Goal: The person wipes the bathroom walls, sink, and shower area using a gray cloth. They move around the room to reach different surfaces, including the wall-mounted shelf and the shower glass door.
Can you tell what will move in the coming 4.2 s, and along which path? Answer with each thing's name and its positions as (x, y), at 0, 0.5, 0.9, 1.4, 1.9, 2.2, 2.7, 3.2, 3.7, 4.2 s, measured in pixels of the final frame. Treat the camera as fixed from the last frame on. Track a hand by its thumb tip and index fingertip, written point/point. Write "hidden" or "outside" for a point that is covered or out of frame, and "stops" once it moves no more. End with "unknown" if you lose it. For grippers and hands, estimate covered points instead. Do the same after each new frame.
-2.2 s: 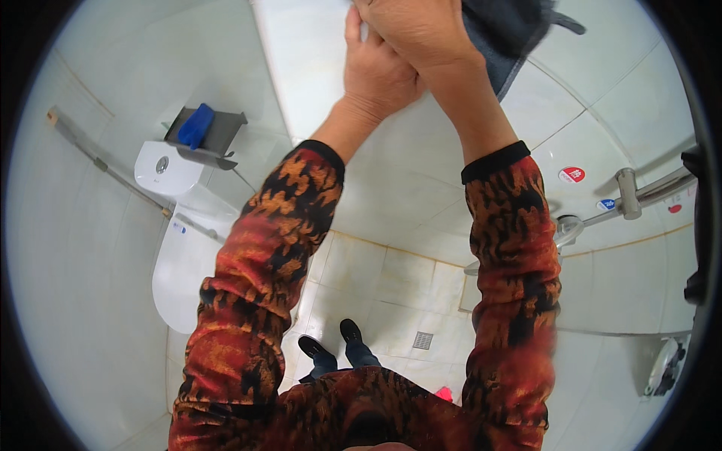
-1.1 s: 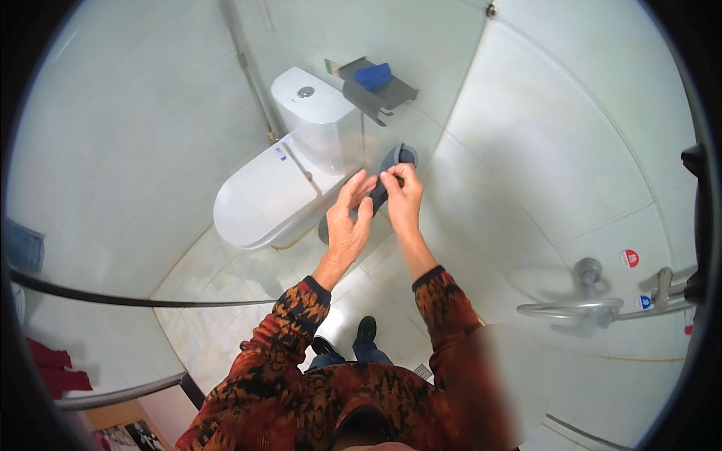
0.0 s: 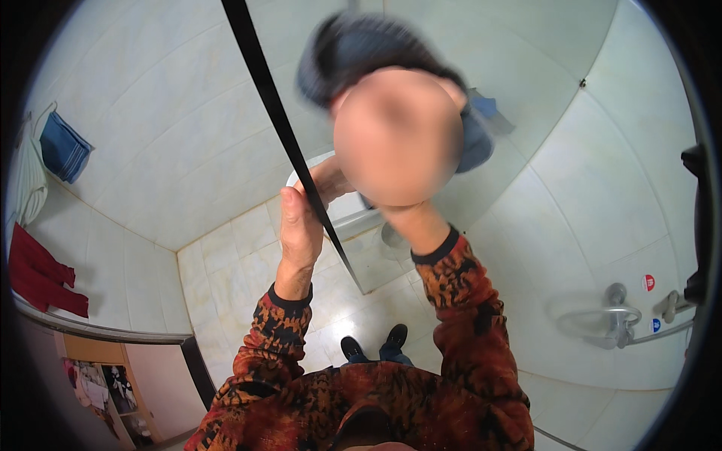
gray cleaning cloth: (384, 56) (362, 196) (482, 101) (476, 88) (473, 158) (520, 119) (479, 204) (369, 266) (381, 226) (341, 276)
glass shower door with black edge: (412, 169) (415, 168) (401, 175) (408, 184) (416, 180) (423, 183) (442, 191) (443, 192) (433, 206) (400, 190)
left hand: (282, 189)/(338, 160) (291, 187)/(341, 164) (300, 194)/(353, 166) (315, 195)/(346, 179) (309, 196)/(337, 184) (285, 208)/(313, 197) (253, 224)/(280, 207) (255, 230)/(282, 210) (298, 237)/(331, 228) (325, 264)/(328, 254)
right hand: (338, 134)/(346, 115) (320, 230)/(314, 205) (417, 138)/(449, 104) (398, 108)/(403, 77) (455, 159)/(484, 141) (540, 91)/(555, 75) (490, 194)/(493, 192) (385, 245)/(385, 246) (374, 238)/(383, 222) (342, 277)/(339, 268)

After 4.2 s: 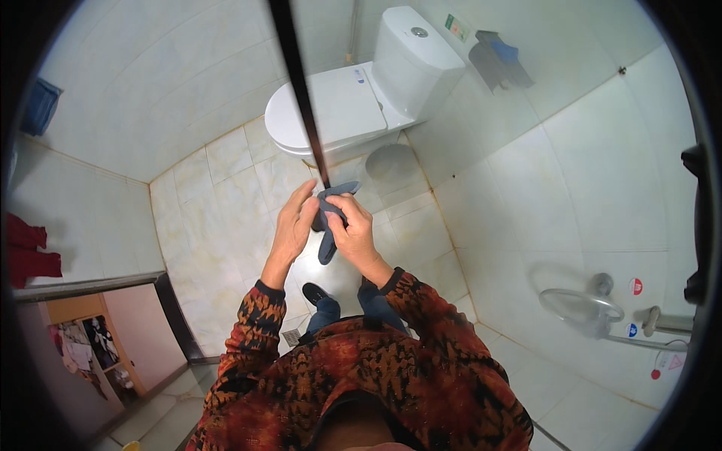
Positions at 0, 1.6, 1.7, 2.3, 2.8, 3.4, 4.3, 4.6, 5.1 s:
gray cleaning cloth: (329, 212) (533, 120) (545, 114) (419, 183) (531, 134) (559, 114) (521, 138) (436, 178) (479, 136)
left hand: (312, 196)/(315, 183) (501, 118)/(523, 118) (525, 109)/(545, 110) (424, 189)/(443, 177) (538, 128)/(548, 128) (562, 120)/(583, 103) (530, 151)/(552, 123) (435, 177)/(445, 177) (459, 169)/(517, 134)
right hand: (330, 213)/(328, 202) (443, 141)/(526, 96) (441, 145)/(525, 98) (432, 156)/(518, 119) (414, 146)/(506, 112) (553, 130)/(566, 131) (468, 180)/(482, 181) (466, 167)/(487, 172) (478, 187)/(502, 186)

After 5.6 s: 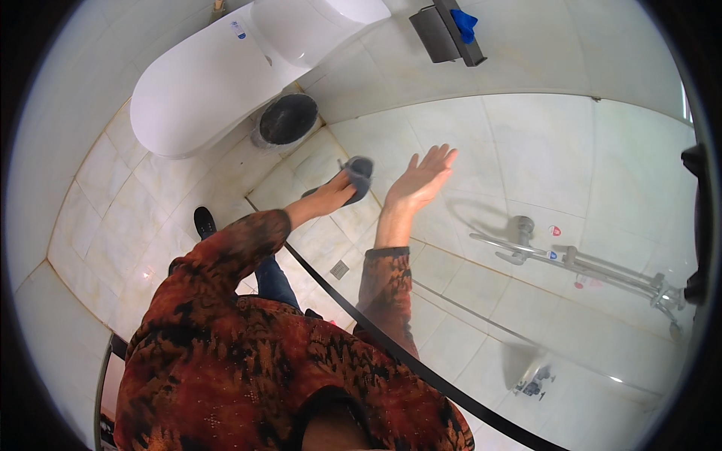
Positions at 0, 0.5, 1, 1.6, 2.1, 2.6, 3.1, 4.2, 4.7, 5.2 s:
gray cleaning cloth: (352, 180) (380, 239) (420, 150) (323, 235) (506, 316) (399, 283) (336, 212) (226, 225) (141, 168) (100, 103)
left hand: (358, 185)/(362, 175) (389, 295)/(419, 233) (435, 152)/(441, 141) (333, 255)/(344, 222) (479, 392)/(554, 337) (399, 341)/(443, 294) (341, 221)/(353, 210) (228, 201)/(241, 214) (123, 138)/(151, 132) (92, 90)/(119, 74)
right hand: (452, 169)/(455, 150) (399, 247)/(391, 206) (520, 173)/(514, 144) (387, 218)/(395, 193) (462, 312)/(509, 267) (468, 395)/(536, 351) (407, 358)/(475, 331) (338, 261)/(369, 248) (311, 260)/(314, 255) (162, 122)/(169, 93)

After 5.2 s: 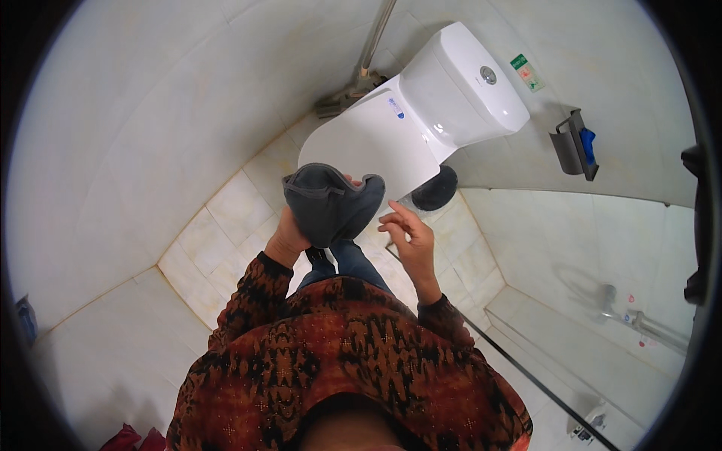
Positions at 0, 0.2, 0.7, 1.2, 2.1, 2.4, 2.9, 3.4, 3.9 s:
gray cleaning cloth: (332, 204) (323, 194) (256, 166) (215, 174) (81, 30) (157, 106) (43, 170) (128, 190) hidden
left hand: (322, 192)/(344, 178) (330, 188)/(347, 166) (217, 176)/(241, 166) (204, 169)/(219, 167) unknown
right hand: (388, 225)/(391, 201) (357, 196)/(360, 162) (279, 171)/(277, 167) (232, 190)/(223, 184) unknown

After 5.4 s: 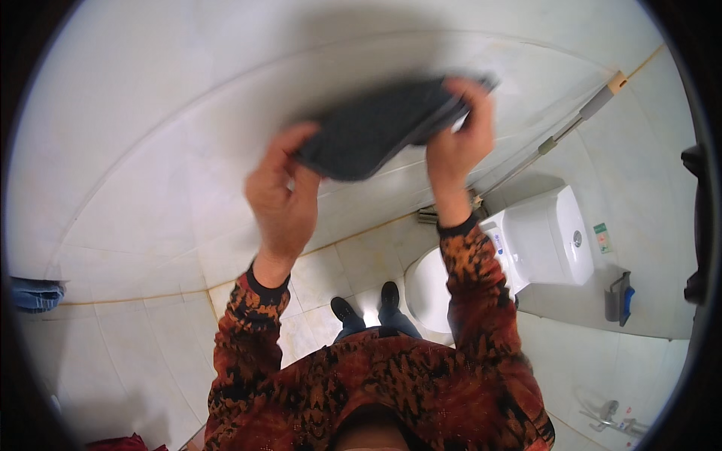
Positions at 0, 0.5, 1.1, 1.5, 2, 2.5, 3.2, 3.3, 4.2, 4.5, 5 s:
gray cleaning cloth: (381, 126) (392, 164) (269, 125) (267, 235) (160, 251) (240, 250) (316, 205) (335, 205) (465, 156) (509, 136) (497, 159)
left hand: (305, 157)/(306, 130) (362, 183)/(358, 176) (156, 160)/(156, 142) (233, 241)/(235, 244) (119, 264)/(127, 265) (207, 257)/(214, 257) (304, 215)/(299, 208) (320, 216)/(317, 209) (470, 151)/(470, 125) (478, 159)/(488, 136) (476, 172)/(491, 154)
right hand: (438, 101)/(448, 85) (419, 153)/(426, 141) (351, 72)/(346, 48) (288, 231)/(276, 223) (187, 251)/(177, 246) (257, 254)/(255, 248) (334, 206)/(329, 195) (352, 204)/(351, 193) (484, 145)/(487, 141) (520, 126)/(525, 124) (504, 149)/(507, 146)

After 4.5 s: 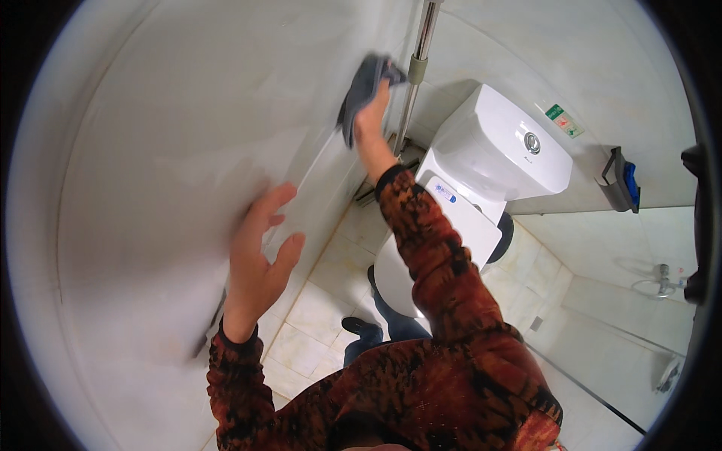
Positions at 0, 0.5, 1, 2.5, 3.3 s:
gray cleaning cloth: (363, 92) (375, 118) (315, 154) hidden hidden
left hand: (297, 236)/(289, 190) (304, 260)/(309, 214) (308, 272)/(311, 248) (161, 425)/(149, 429) (214, 421)/(206, 418)
right hand: (366, 71)/(375, 58) (375, 102)/(378, 92) (302, 156)/(332, 113) unknown

